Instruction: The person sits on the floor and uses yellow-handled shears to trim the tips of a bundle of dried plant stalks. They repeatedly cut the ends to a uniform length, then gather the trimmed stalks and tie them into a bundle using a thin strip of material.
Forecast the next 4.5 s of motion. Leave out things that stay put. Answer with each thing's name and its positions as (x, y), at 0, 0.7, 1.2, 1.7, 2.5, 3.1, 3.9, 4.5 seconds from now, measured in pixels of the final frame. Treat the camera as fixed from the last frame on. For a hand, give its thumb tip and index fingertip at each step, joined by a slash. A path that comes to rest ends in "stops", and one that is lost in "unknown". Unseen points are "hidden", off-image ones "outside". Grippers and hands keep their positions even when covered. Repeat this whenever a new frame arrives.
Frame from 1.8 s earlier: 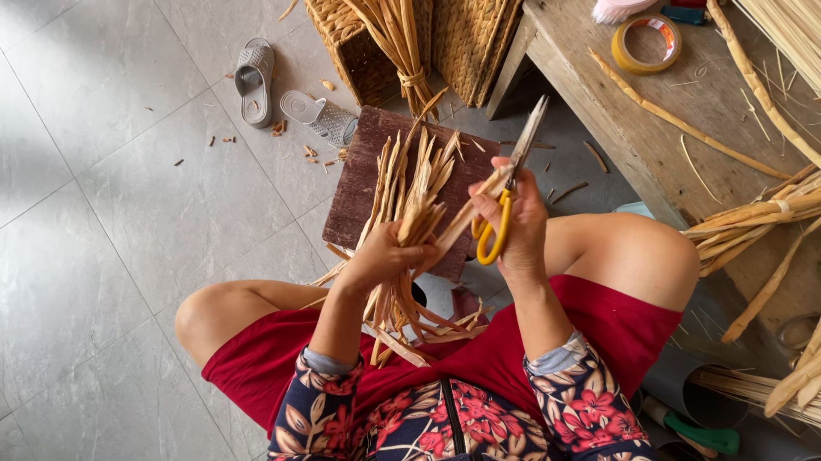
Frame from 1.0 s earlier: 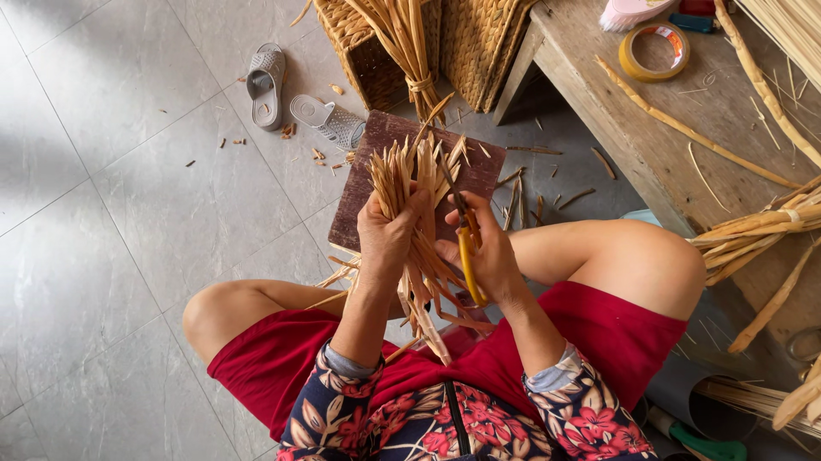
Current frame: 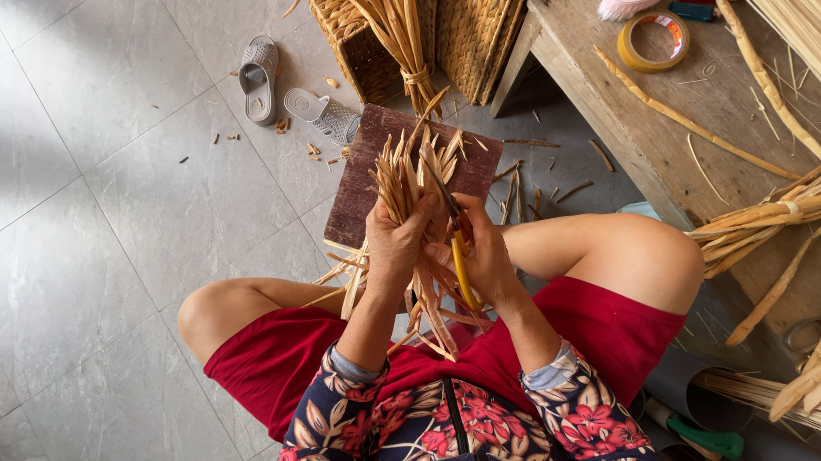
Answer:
yellow-handled shears: (454, 225) (463, 224) (470, 218) (477, 210) (456, 226) (457, 226) (465, 224) (476, 215)
left hand: (431, 197)/(428, 196) (438, 207)/(436, 202) (449, 212)/(449, 209) (416, 208)/(439, 191) (422, 198)/(425, 192) (428, 199)/(431, 195) (433, 207)/(434, 200) (430, 207)/(431, 202)
right hand: (426, 248)/(448, 201) (436, 239)/(450, 204) (449, 233)/(455, 196) (467, 236)/(453, 197) (440, 243)/(437, 206) (439, 241)/(437, 208) (444, 239)/(446, 207) (458, 226)/(454, 204)

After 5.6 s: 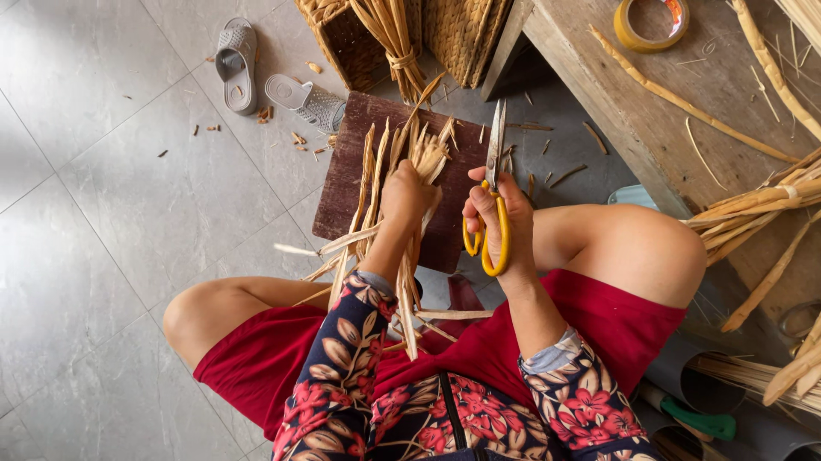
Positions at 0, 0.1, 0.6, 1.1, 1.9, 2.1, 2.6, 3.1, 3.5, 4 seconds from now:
yellow-handled shears: (490, 190) (488, 189) (495, 177) (483, 190) (441, 209) (442, 210) (440, 217) (443, 216) (445, 215) (460, 205)
bundle of dried plant stalks: (413, 207) (415, 211) (424, 211) (411, 225) (397, 216) (397, 218) (394, 222) (398, 222) stops
left hand: (436, 186)/(414, 173) (449, 196)/(418, 177) (457, 195)/(438, 182) (443, 210)/(439, 201) (413, 188)/(408, 183) (412, 188)/(407, 184) (409, 189)/(407, 187) (412, 194)/(410, 194) (416, 198)/(413, 194) (421, 203)/(419, 195)
right hand: (476, 188)/(472, 178) (472, 188)/(468, 176) (473, 182)/(485, 162) (453, 201)/(466, 169) (418, 232)/(432, 190) (418, 234)/(430, 194) (414, 243)/(427, 198) (419, 238)/(428, 200) (425, 234)/(428, 202) (434, 220)/(445, 181)

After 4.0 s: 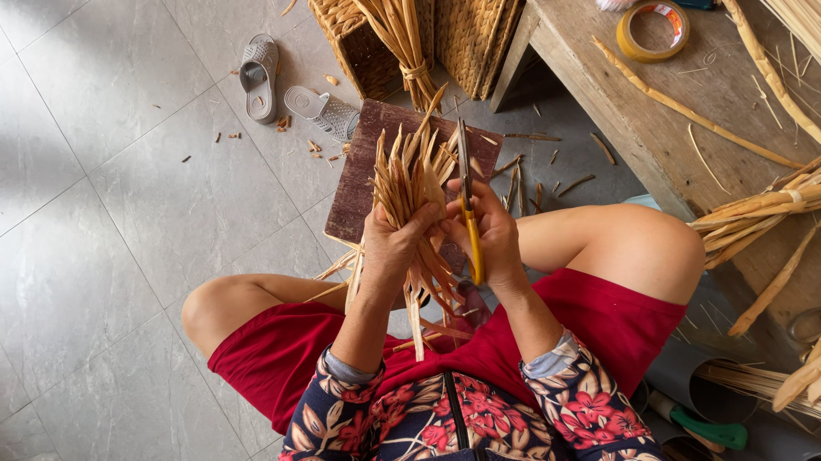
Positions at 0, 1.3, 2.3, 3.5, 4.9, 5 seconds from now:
yellow-handled shears: (468, 210) (449, 221) (453, 219) (477, 199) (448, 221) (448, 221)
bundle of dried plant stalks: (412, 225) (406, 223) (413, 226) (376, 226) (406, 230) (406, 231)
left hand: (430, 207)/(428, 200) (416, 187)/(420, 189) (428, 198)/(428, 196) (383, 166)/(371, 169) (419, 198)/(421, 196) (422, 198)/(424, 199)
right hand: (443, 224)/(454, 186) (427, 239)/(434, 200) (435, 234)/(436, 206) (458, 210)/(468, 182) (429, 242)/(439, 199) (429, 242)/(437, 199)

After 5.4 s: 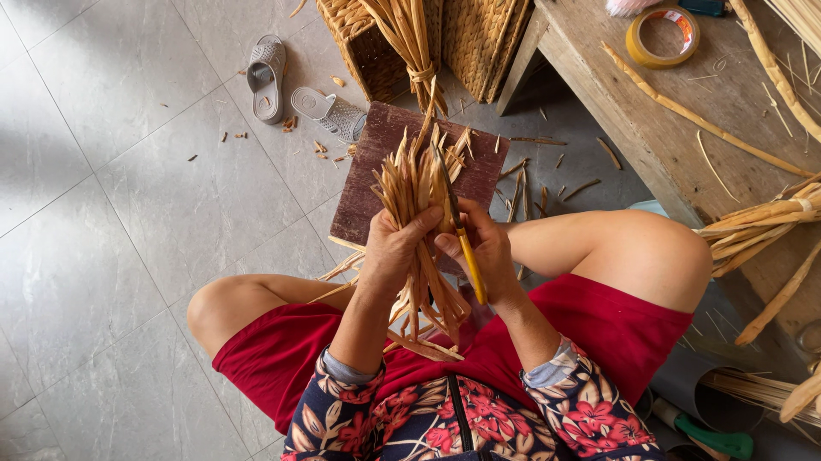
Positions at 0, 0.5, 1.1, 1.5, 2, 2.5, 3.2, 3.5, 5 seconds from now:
yellow-handled shears: (458, 225) (472, 214) (466, 213) (467, 212) (451, 225) (452, 225) (460, 227) (505, 197) (440, 223)
bundle of dried plant stalks: (413, 237) (417, 236) (415, 240) (410, 238) (408, 228) (414, 230) (416, 237) (384, 236) (383, 236)
left hand: (434, 208)/(438, 207) (432, 214)/(433, 206) (438, 218)/(444, 211) (433, 220)/(440, 210) (422, 195)/(422, 200) (428, 200)/(430, 204) (435, 210)/(437, 210) (399, 210)/(407, 203) (393, 198)/(392, 201)
right hand: (437, 238)/(445, 202) (447, 232)/(457, 194) (452, 238)/(448, 206) (452, 231)/(448, 199) (426, 245)/(442, 202) (429, 247)/(437, 207) (439, 240)/(445, 206) (484, 207)/(490, 173) (426, 247)/(438, 205)

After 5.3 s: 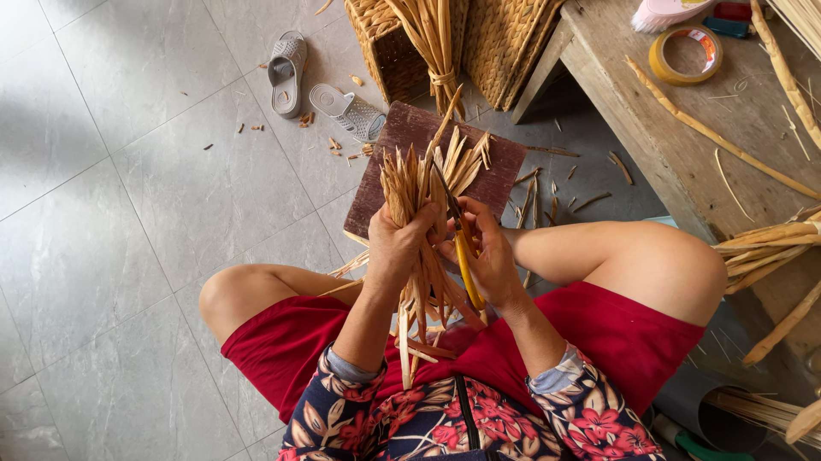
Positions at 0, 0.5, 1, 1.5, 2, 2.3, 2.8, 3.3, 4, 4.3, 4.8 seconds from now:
yellow-handled shears: (458, 228) (456, 229) (472, 220) (471, 223) (459, 231) (459, 231) (463, 235) (468, 233) (457, 217) (464, 217) (469, 213)
bundle of dried plant stalks: (413, 236) (415, 235) (417, 240) (423, 247) (414, 235) (414, 235) (417, 239) (423, 242) (347, 219) (399, 226) (377, 217)
left hand: (432, 205)/(431, 204) (433, 209)/(434, 213) (443, 217)/(441, 223) (442, 230)/(456, 224) (427, 206)/(428, 202) (428, 207)/(429, 201) (438, 211)/(439, 208) (443, 219)/(444, 216) (361, 169)/(360, 169) (418, 177)/(396, 180) (401, 186)/(396, 179)
right hand: (441, 244)/(456, 202) (443, 246)/(453, 213) (455, 237)/(470, 197) (461, 245)/(455, 211) (442, 252)/(450, 212) (441, 252)/(450, 215) (445, 248)/(454, 216) (452, 243)/(459, 216) (442, 232)/(458, 207) (451, 232)/(463, 209) (455, 229)/(466, 200)

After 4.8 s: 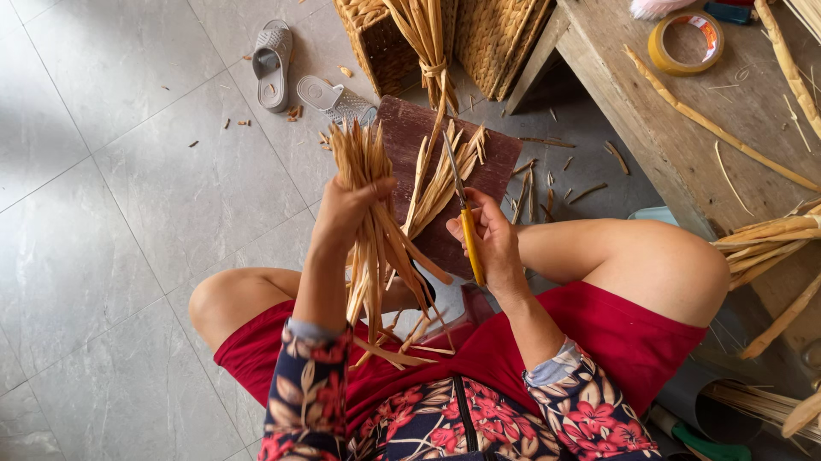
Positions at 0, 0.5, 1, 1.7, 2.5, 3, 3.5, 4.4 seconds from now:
yellow-handled shears: (464, 209) (489, 210) (503, 203) (459, 236) (462, 241) (463, 240) (477, 222) (459, 237)
bundle of dried plant stalks: (369, 215) (423, 247) (423, 254) (408, 242) (411, 243) (412, 243) (415, 245) (408, 240)
left hand: (393, 182)/(388, 175) (453, 241)/(458, 224) (462, 248)/(444, 230) (426, 215)/(426, 210) (434, 219)/(434, 211) (437, 220)/(435, 214) (437, 222)/(438, 214) (429, 216)/(422, 215)
right hand: (450, 225)/(461, 195) (464, 231)/(479, 188) (483, 221)/(496, 181) (431, 258)/(445, 208) (434, 267)/(448, 207) (442, 259)/(445, 215) (453, 244)/(462, 203) (439, 265)/(438, 216)

